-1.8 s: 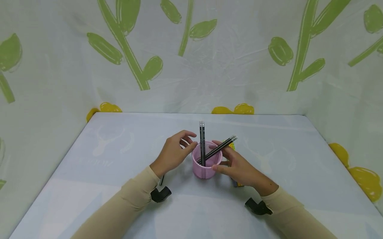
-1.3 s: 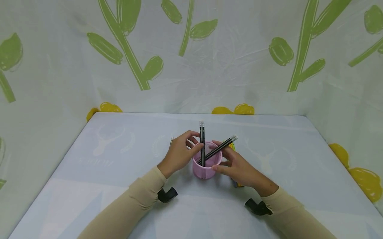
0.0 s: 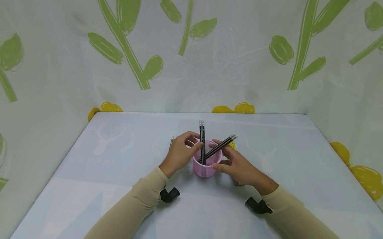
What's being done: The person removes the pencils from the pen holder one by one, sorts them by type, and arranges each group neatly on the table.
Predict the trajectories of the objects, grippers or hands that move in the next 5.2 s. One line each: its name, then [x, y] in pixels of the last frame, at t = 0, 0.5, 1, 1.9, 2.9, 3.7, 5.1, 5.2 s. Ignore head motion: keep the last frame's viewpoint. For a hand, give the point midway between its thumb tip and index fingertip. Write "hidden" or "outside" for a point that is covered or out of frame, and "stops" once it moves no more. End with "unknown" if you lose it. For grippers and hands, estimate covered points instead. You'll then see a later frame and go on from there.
black pencil with silver tip: [201, 143] [201, 143] [200, 144] [200, 143] [197, 140] [183, 126] [165, 153] [164, 155]
left hand: [201, 141] [201, 142] [200, 142] [200, 142] [198, 136] [181, 120] [167, 141] [167, 143]

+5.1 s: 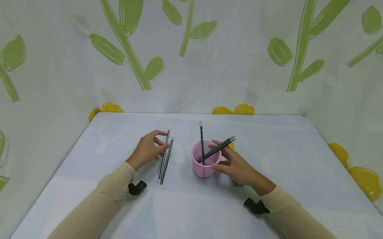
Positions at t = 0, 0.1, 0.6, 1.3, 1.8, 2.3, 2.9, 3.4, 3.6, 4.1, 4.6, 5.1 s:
black pencil with silver tip: [165, 153] [164, 155] [164, 158] stops
left hand: [167, 141] [167, 143] [168, 147] [168, 150] [169, 148] [179, 135] [196, 133] [202, 138] [201, 139] [201, 140] [201, 140] [197, 137]

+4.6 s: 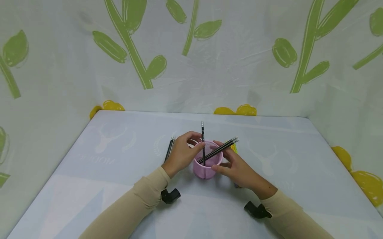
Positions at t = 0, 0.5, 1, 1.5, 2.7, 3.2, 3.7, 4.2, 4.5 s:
black pencil with silver tip: [203, 143] [200, 142] [199, 139] [193, 129] [163, 152] [163, 160] stops
left hand: [203, 140] [199, 138] [198, 134] [190, 121] [165, 141] [166, 149] [166, 149] [166, 148] [167, 143]

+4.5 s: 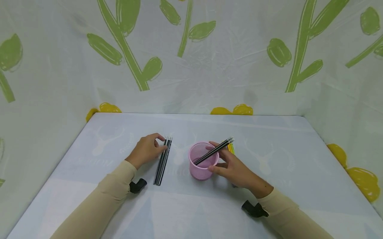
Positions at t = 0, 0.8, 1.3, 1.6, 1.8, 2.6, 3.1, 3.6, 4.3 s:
black pencil with silver tip: [212, 150] [212, 150] [212, 150] [212, 150] [212, 150] [212, 148] [211, 146] [209, 144] [197, 127]
left hand: [164, 145] [191, 136] [211, 140] [218, 142] [219, 144] [218, 147] [216, 145] [214, 141] [198, 120]

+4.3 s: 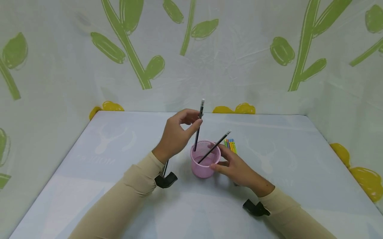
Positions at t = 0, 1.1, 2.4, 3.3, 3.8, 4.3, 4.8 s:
black pencil with silver tip: [199, 125] [163, 138] [160, 159] [161, 159] [162, 159] [162, 164] [162, 164]
left hand: [201, 119] [163, 120] [162, 142] [164, 143] [164, 141] [170, 137] [194, 132]

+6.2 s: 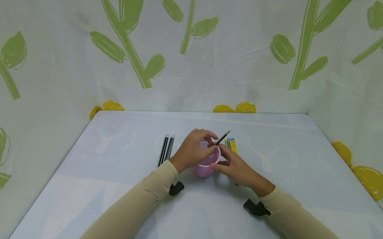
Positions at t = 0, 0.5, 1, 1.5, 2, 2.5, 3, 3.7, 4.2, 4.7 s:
black pencil with silver tip: [214, 146] [214, 145] [212, 143] [211, 143] [209, 139] [205, 134] [193, 123] [166, 131] [157, 145] [156, 154]
left hand: [216, 144] [217, 144] [215, 142] [214, 141] [212, 136] [207, 129] [192, 115] [165, 118] [158, 132] [158, 142]

